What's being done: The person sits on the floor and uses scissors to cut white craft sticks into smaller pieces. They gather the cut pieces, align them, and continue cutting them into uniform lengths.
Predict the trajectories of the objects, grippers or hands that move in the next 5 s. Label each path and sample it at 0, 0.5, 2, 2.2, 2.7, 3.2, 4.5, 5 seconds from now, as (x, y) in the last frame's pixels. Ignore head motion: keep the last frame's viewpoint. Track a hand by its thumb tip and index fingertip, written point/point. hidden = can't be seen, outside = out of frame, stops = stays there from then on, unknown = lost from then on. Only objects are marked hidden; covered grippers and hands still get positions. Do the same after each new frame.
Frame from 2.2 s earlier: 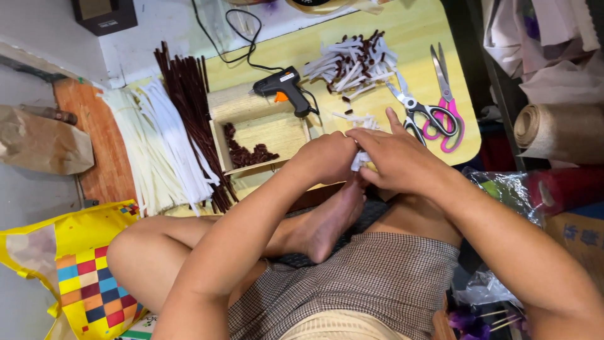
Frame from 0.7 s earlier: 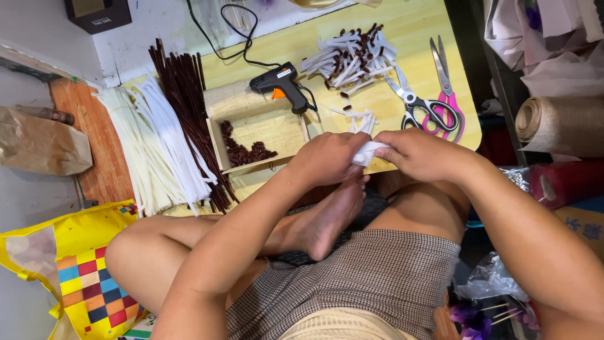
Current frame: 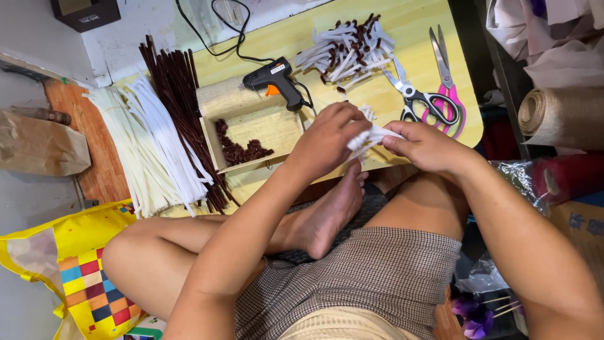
black and white scissors: (416, 97) (416, 97) (416, 97) (416, 97) (411, 92) (414, 90) (391, 187) (374, 173)
bundle of short white pipe cleaners: (371, 138) (374, 133) (363, 167) (363, 165) (353, 120) (357, 110) (360, 108) (380, 138)
left hand: (354, 138)/(370, 127) (358, 135)/(363, 124) (356, 181)/(353, 171) (356, 177)/(352, 173) (334, 132)/(337, 146) (336, 131)/(339, 142) (338, 130)/(346, 147) (361, 152)/(353, 163)
right hand: (381, 136)/(388, 150) (389, 139)/(388, 148) (367, 174)/(374, 182) (361, 170)/(370, 179) (403, 128)/(432, 103) (404, 123)/(442, 94) (385, 251)/(373, 176) (356, 193)/(367, 160)

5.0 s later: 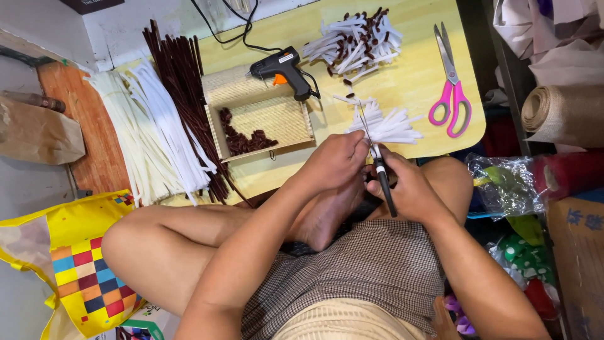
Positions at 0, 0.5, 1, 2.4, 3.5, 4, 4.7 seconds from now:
black and white scissors: (379, 165) (382, 163) (383, 162) (379, 167) (374, 159) (373, 155) (369, 150)
bundle of short white pipe cleaners: (387, 129) (394, 132) (392, 133) (388, 138) (375, 128) (372, 121) (367, 122)
left hand: (367, 144)/(358, 154) (373, 142)/(364, 154) (372, 138)/(365, 152) (371, 146)/(363, 159) (365, 137)/(359, 155) (359, 133)/(353, 151) (355, 131)/(348, 149)
right hand: (360, 184)/(371, 153) (377, 180)/(374, 183) (376, 175)/(368, 174) (367, 180)/(369, 182) (366, 167)/(361, 171) (359, 167)/(360, 167) (358, 155)/(363, 168)

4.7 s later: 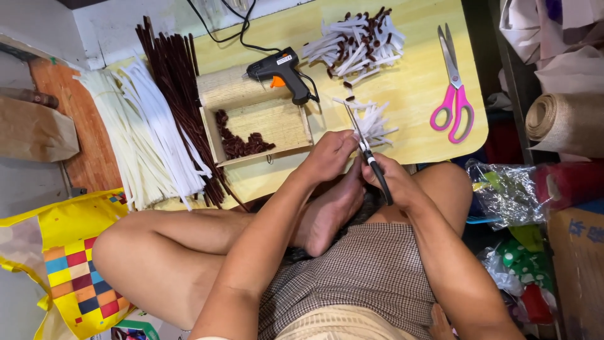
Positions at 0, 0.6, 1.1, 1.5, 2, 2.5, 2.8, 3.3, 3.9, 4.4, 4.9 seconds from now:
right hand: (357, 163)/(363, 175) (358, 165)/(364, 180) (356, 170)/(363, 182) (358, 173)/(367, 166) (352, 175)/(376, 163) (354, 167)/(369, 170) (353, 170)/(372, 181) (350, 166)/(364, 182) (347, 165)/(360, 182) (351, 164)/(360, 174) (359, 158)/(361, 176)

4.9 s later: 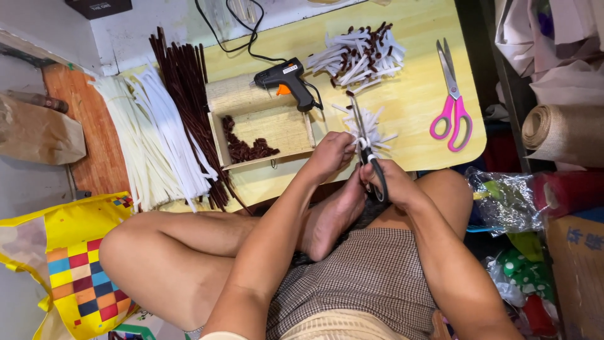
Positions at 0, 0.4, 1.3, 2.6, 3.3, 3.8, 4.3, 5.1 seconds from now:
black and white scissors: (369, 157) (384, 147) (430, 102) stops
bundle of short white pipe cleaners: (362, 136) (349, 128) (354, 136) (361, 142) (357, 130) (338, 133) stops
left hand: (356, 139)/(346, 151) (352, 134)/(354, 136) (343, 158)/(329, 126) (357, 168)/(374, 122) (353, 154)/(347, 119) (344, 194)/(349, 178) (298, 197)/(302, 191) (273, 165)/(277, 159)
right hand: (361, 163)/(363, 181) (422, 145)/(364, 179) (413, 130)/(437, 110) (384, 170)/(394, 132) (378, 152)/(391, 135) (386, 137)/(388, 127) (358, 137)/(358, 132) (298, 175)/(298, 167)

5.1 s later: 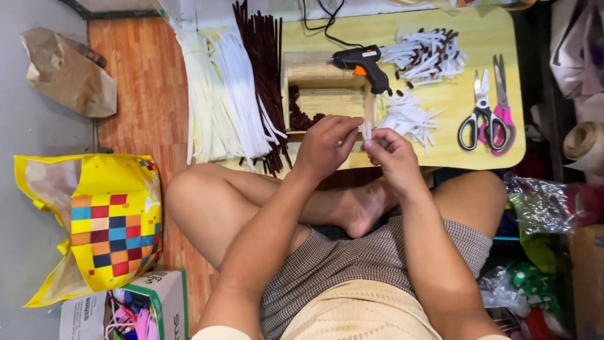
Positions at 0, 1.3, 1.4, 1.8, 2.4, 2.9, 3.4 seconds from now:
short white pipe cleaner piece: (366, 132) (362, 142) (362, 142) (359, 134) (368, 143) (366, 152) (360, 145)
left hand: (355, 128)/(363, 122) (358, 134)/(359, 134) (361, 134)/(361, 137) (369, 143)/(373, 137) (368, 146)/(375, 148) (374, 152)/(380, 158) (364, 146)/(372, 153)
right hand: (367, 145)/(367, 138) (361, 153)/(366, 150) (361, 151)/(367, 149) (365, 135)/(368, 136) (372, 139)/(375, 132) (377, 146)/(374, 134) (410, 129)/(412, 113)

